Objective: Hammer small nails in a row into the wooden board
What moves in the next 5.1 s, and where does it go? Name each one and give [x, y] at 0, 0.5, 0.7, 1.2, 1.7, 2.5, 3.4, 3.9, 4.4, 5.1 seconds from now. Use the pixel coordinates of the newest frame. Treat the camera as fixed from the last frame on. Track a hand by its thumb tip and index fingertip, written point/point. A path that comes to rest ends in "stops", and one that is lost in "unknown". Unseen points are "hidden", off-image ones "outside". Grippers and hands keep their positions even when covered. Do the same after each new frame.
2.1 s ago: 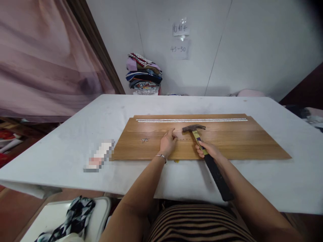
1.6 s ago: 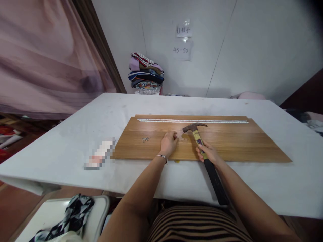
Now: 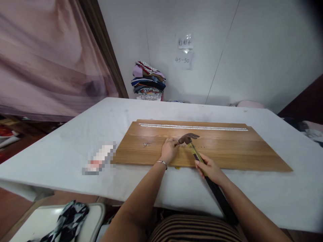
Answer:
right hand: [194, 161]/[194, 160] [193, 162]/[190, 153] [192, 162]/[190, 154] [192, 162]/[190, 152] stops

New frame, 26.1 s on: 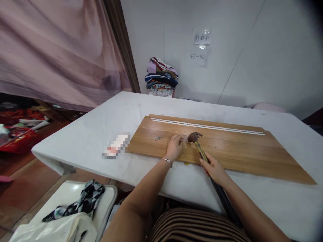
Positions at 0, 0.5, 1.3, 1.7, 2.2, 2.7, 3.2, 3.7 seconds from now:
small metal nail: hidden hidden hidden [160, 134] [179, 141] [190, 141] stops
left hand: [180, 141]/[184, 140] [156, 139]/[157, 139] [156, 137]/[157, 139] [157, 138]/[160, 134] [179, 141]/[179, 142] [188, 141]/[190, 142] [189, 141]/[191, 141] [190, 142]/[192, 143]
right hand: [200, 159]/[197, 153] [202, 157]/[200, 153] [208, 152]/[211, 154] [208, 152]/[210, 154] stops

